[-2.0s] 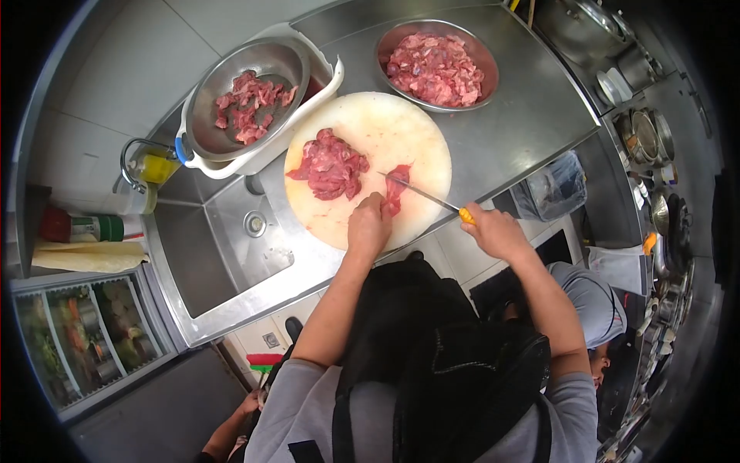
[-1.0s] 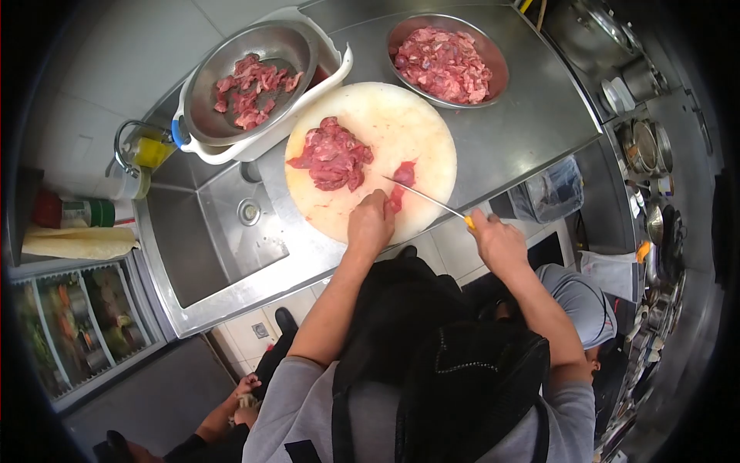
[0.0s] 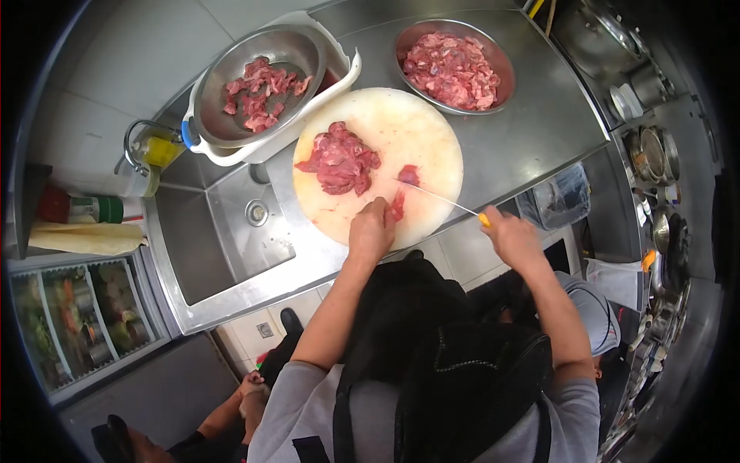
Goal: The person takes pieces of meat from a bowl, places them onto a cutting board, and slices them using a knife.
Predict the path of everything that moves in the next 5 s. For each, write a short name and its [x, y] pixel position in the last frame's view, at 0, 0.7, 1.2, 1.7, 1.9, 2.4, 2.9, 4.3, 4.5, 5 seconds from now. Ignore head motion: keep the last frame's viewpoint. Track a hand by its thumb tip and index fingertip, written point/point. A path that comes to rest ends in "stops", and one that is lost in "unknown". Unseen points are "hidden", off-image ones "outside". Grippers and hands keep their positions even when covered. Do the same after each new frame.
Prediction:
knife with yellow handle: [453, 204] [449, 200] [454, 191] [454, 201] [453, 204] [460, 219] [500, 241] [464, 190] [454, 180] [476, 201]
thin sinewy meat strip: [398, 206] [396, 205] [392, 211] [341, 231] [324, 230] [224, 228] [401, 42] hidden hidden hidden
red meat piece: hidden hidden hidden hidden hidden hidden hidden [235, 81] [223, 66] [385, 129]
left hand: [387, 212]/[384, 212] [388, 212]/[385, 211] [382, 217]/[379, 217] [333, 237]/[329, 240] [316, 234]/[312, 240] [232, 210]/[233, 211] [400, 38]/[397, 29] [240, 91]/[235, 91] [231, 67]/[223, 71] [397, 97]/[395, 120]
right hand: [481, 225]/[489, 217] [476, 223]/[485, 214] [478, 215]/[488, 205] [477, 223]/[484, 213] [480, 228]/[486, 216] [489, 249]/[494, 236] [519, 277]/[527, 268] [480, 235]/[490, 229] [471, 223]/[481, 212] [490, 244]/[498, 235]

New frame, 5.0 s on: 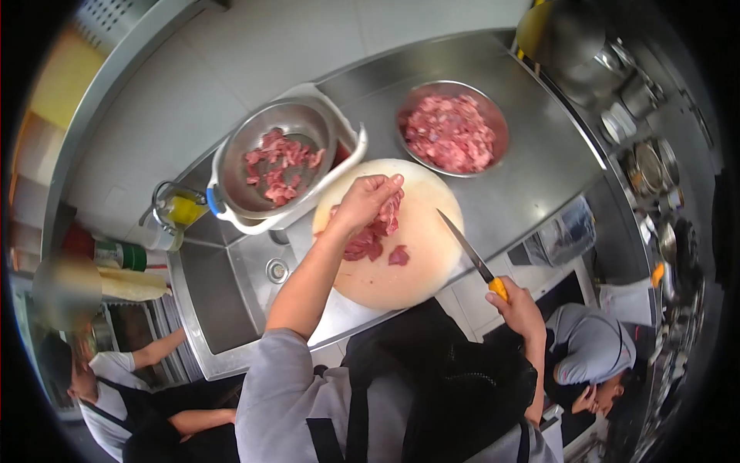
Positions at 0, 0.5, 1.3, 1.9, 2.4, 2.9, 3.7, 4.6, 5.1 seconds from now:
knife with yellow handle: [475, 259] [487, 272] [493, 266] [472, 264] [467, 273] [458, 265] [460, 262] [498, 266] [486, 267]
red meat piece: [391, 208] [415, 225] [424, 230] [430, 234] [433, 239] [430, 236] [437, 229] [415, 242] [409, 244]
left hand: [399, 178]/[399, 198] [417, 211]/[417, 220] [428, 222]/[426, 217] [426, 235]/[420, 227] [422, 242]/[415, 238] [420, 242]/[413, 237] [405, 223]/[404, 219] [413, 271]/[418, 249] [407, 245]/[402, 236]
right hand: [489, 296]/[497, 287] [499, 308]/[506, 297] [503, 302]/[511, 291] [486, 297]/[494, 284] [482, 302]/[493, 295] [484, 295]/[487, 283] [485, 290]/[494, 281] [511, 299]/[517, 287] [501, 300]/[508, 287]

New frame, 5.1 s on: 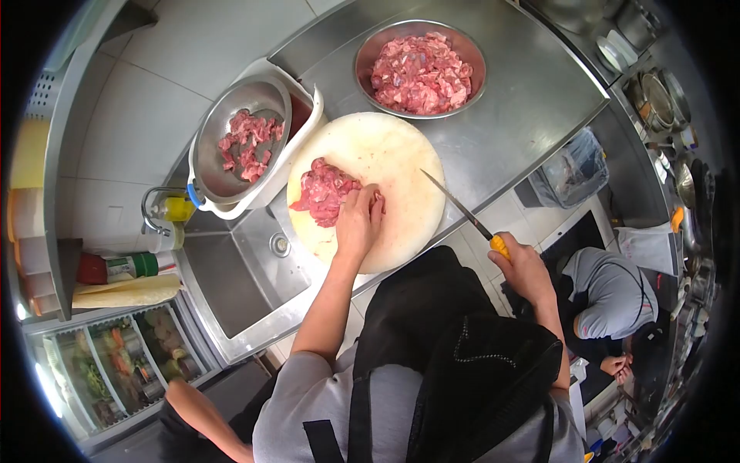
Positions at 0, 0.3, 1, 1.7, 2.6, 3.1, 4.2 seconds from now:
knife with yellow handle: [472, 218] [468, 223] [451, 213] [424, 201] [445, 208] [438, 211] [421, 205]
pink meat scrap: hidden hidden hidden [213, 155] [236, 138] [275, 96] hidden
left hand: [378, 202]/[372, 193] [373, 197]/[371, 200] [237, 168]/[234, 170] [218, 153]/[220, 148] [241, 134]/[247, 134] [263, 90]/[269, 86] [262, 157]/[261, 153]
right hand: [492, 255]/[500, 239] [487, 259]/[495, 244] [470, 251]/[479, 232] [445, 240]/[454, 221] [463, 248]/[473, 230] [455, 246]/[463, 228] [437, 241]/[446, 221]

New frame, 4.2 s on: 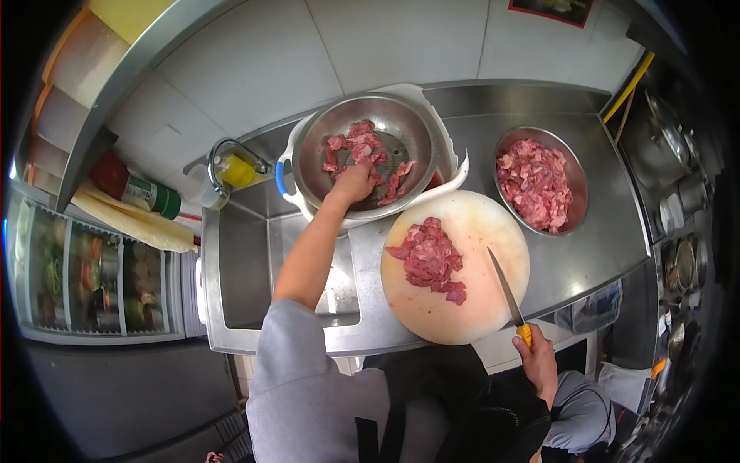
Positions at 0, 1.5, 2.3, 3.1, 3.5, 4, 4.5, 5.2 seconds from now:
knife with yellow handle: [513, 306] [516, 318] [508, 307] [531, 318] [535, 327] [535, 328] [526, 319] [517, 308]
small raw meat piece: [372, 174] [453, 249] hidden hidden hidden hidden hidden hidden
narrow red meat strip: hidden hidden [384, 177] [501, 275] [501, 281] [496, 281] hidden hidden
left hand: [376, 183]/[374, 178] [451, 234]/[451, 236] [379, 182]/[383, 171] [489, 288]/[498, 278] [481, 294]/[483, 287] [491, 281]/[489, 291] [442, 258]/[432, 252] [338, 153]/[332, 149]
right hand: [515, 339]/[526, 326] [518, 350]/[527, 339] [510, 341]/[521, 328] [528, 351]/[538, 343] [531, 359]/[541, 350] [530, 361]/[539, 351] [526, 354]/[535, 343] [516, 344]/[527, 333]

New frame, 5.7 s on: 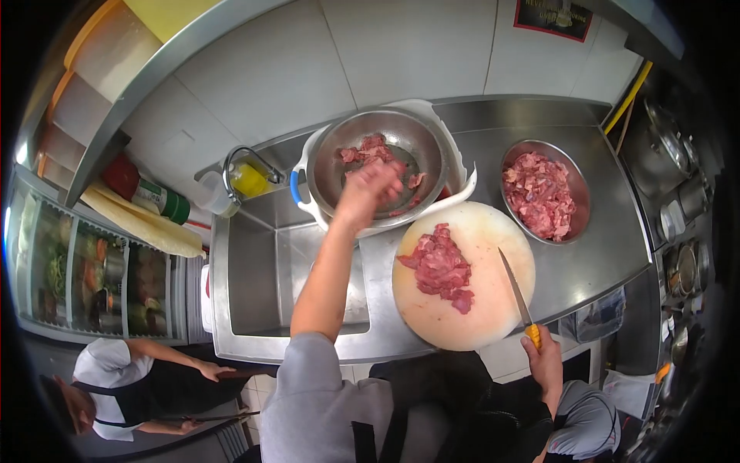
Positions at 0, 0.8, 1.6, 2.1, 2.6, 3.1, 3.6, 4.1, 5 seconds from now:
knife with yellow handle: [521, 306] [521, 319] [523, 312] [522, 311] [540, 317] [542, 319] [536, 316] [514, 305] [509, 322]
long fatty meat strip: hidden hidden [367, 154] [389, 144] [536, 178] [506, 268] stops
left hand: [390, 169]/[397, 174] [397, 186]/[394, 178] [365, 147]/[370, 152] [373, 120]/[385, 126] [527, 161]/[523, 167] [490, 278]/[492, 262] [495, 279]/[487, 271] [490, 277]/[490, 272] [488, 280]/[481, 274]
right hand: [524, 341]/[534, 328] [520, 352]/[531, 341] [523, 344]/[533, 334] [524, 345]/[534, 334] [538, 352]/[546, 344] [540, 351]/[547, 343] [536, 350]/[545, 342] [518, 334]/[528, 334] [512, 353]/[523, 352]

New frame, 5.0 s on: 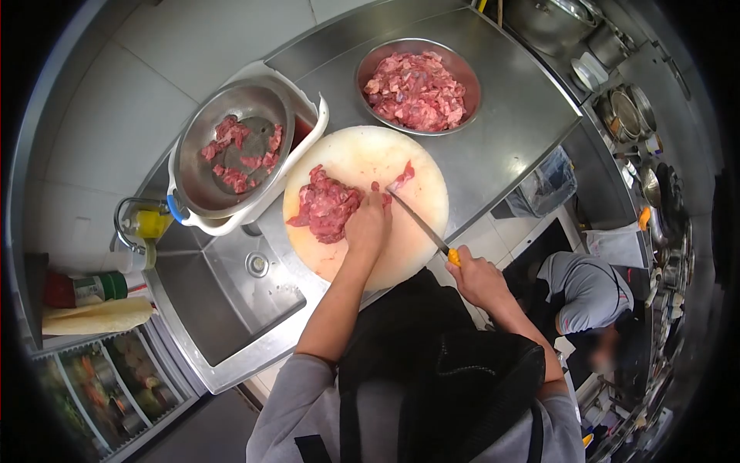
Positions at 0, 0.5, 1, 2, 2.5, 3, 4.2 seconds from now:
knife with yellow handle: [430, 234] [430, 225] [450, 239] [459, 228] [435, 228] stops
fatty pink meat piece: hidden hidden hidden [276, 138] [277, 129] [244, 126] hidden
left hand: [387, 201]/[377, 198] [385, 206]/[376, 204] [392, 177]/[385, 171] [236, 181]/[229, 168] [279, 135]/[274, 129] [243, 122]/[250, 121] [266, 147]/[266, 137]
right hand: [450, 266]/[463, 259] [455, 254]/[468, 248] [476, 268]/[488, 259] [482, 263]/[491, 254] [456, 261]/[468, 253] [453, 258]/[463, 247] [454, 256]/[463, 242]

